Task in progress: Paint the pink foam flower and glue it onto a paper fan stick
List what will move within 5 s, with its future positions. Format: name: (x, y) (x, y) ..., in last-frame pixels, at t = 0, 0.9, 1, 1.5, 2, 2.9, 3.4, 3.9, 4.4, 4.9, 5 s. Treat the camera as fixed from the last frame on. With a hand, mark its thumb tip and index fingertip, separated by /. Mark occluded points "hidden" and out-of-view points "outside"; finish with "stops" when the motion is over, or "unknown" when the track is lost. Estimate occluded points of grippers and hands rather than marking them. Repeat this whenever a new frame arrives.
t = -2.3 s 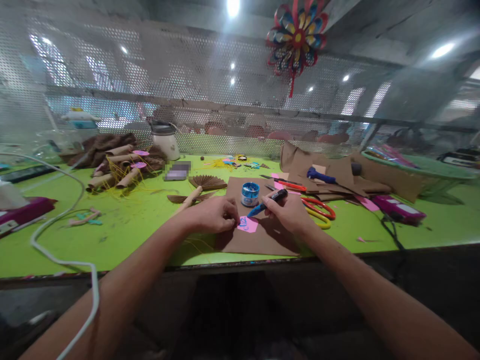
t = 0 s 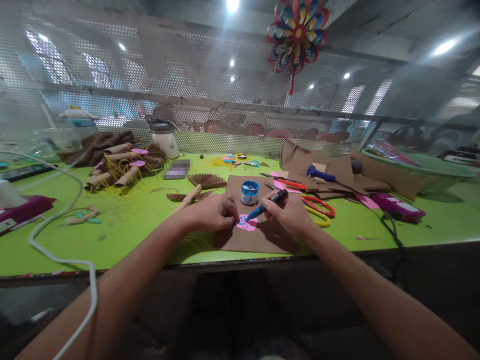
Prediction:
blue and black marker pen: (266, 205) (268, 201) (267, 203) (272, 198) (283, 190) (281, 192) (292, 185) (259, 173) (268, 169) (270, 197) (265, 198)
left hand: (233, 222)/(239, 225) (233, 222)/(239, 225) (233, 222)/(240, 225) (233, 222)/(239, 225) (238, 223)/(247, 206) (245, 227)/(251, 206) (233, 211)/(234, 207) (225, 219)/(232, 224) stops
right hand: (262, 199)/(262, 206) (264, 196)/(265, 203) (262, 197)/(263, 204) (268, 191)/(270, 199) (283, 182)/(282, 195) (280, 185)/(280, 193) (292, 176)/(290, 182) (253, 171)/(259, 181) (266, 164)/(271, 170) (268, 187)/(272, 200) (264, 191)/(268, 203)

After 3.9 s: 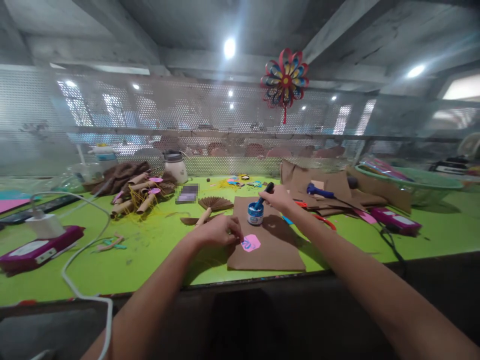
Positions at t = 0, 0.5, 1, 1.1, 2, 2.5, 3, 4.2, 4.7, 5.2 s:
blue and black marker pen: (265, 195) (273, 191) (276, 217) (272, 218) (267, 223) stops
right hand: (259, 193)/(265, 201) (270, 187)/(275, 192) (274, 208)/(278, 219) (271, 212)/(275, 223) (263, 219)/(266, 224) stops

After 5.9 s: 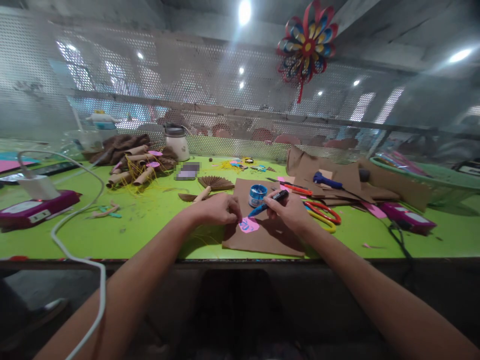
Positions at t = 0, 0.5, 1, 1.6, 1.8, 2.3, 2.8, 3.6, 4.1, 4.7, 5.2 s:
blue and black marker pen: (268, 204) (268, 205) (268, 204) (269, 204) (270, 204) (270, 204) (270, 205) (282, 203) (290, 175) (266, 184) (289, 171)
left hand: (234, 219)/(241, 224) (234, 219)/(242, 224) (234, 219)/(242, 224) (239, 223)/(241, 224) (242, 230)/(241, 223) (247, 231)/(242, 223) (249, 232)/(247, 222) (253, 229)/(244, 222) unknown
right hand: (266, 199)/(267, 204) (265, 200)/(266, 205) (265, 199)/(268, 206) (266, 200)/(269, 208) (266, 200)/(268, 207) (266, 199)/(268, 206) (266, 200)/(268, 207) (280, 197)/(283, 206) (288, 168)/(289, 177) (258, 182)/(271, 188) (285, 166)/(286, 174)

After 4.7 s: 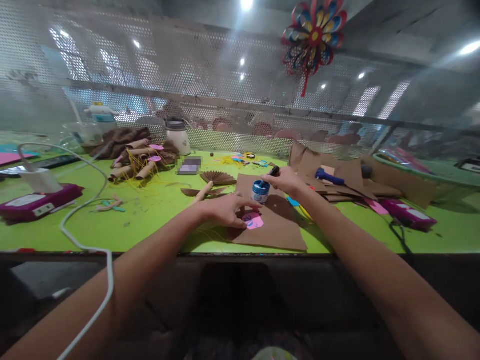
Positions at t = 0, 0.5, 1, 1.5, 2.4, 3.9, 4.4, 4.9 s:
blue and black marker pen: (269, 179) (292, 167) (274, 203) stops
left hand: (246, 227)/(262, 209) (248, 227)/(260, 206) (249, 227)/(261, 205) (248, 228)/(261, 204) (249, 227)/(261, 204) (245, 222)/(244, 220) stops
right hand: (261, 177)/(273, 184) (289, 161)/(289, 170) (274, 198)/(274, 204) stops

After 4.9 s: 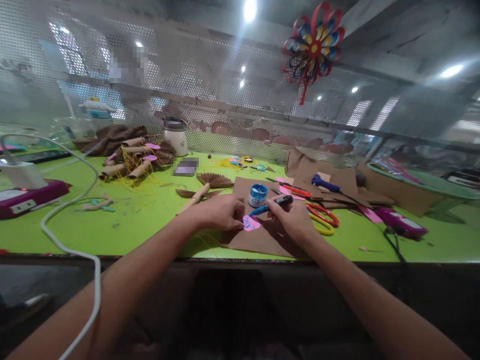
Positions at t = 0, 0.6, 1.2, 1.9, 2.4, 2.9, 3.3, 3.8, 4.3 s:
blue and black marker pen: (270, 206) (272, 206) (274, 206) (274, 207) (272, 208) (277, 207) (283, 206) (294, 195) (289, 180)
left hand: (243, 227)/(241, 223) (243, 227)/(242, 223) (243, 227)/(241, 223) (242, 226)/(242, 223) (243, 226)/(242, 223) (243, 226)/(242, 223) (244, 227)/(243, 221) (246, 226)/(248, 214) (247, 224)/(249, 206)
right hand: (268, 201)/(268, 210) (270, 201)/(269, 208) (272, 200)/(271, 208) (272, 201)/(271, 210) (270, 204)/(270, 211) (275, 200)/(274, 207) (282, 198)/(285, 213) (295, 194)/(289, 188) (287, 174)/(283, 181)

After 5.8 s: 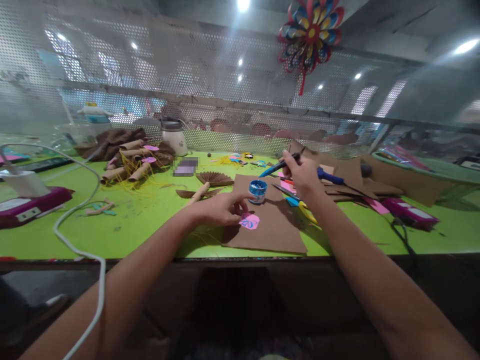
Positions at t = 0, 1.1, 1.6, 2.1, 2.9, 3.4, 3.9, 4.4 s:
blue and black marker pen: (279, 166) (272, 202) stops
left hand: (243, 221)/(259, 200) (234, 219)/(240, 224) stops
right hand: (284, 151)/(281, 163) (274, 192)/(276, 204) stops

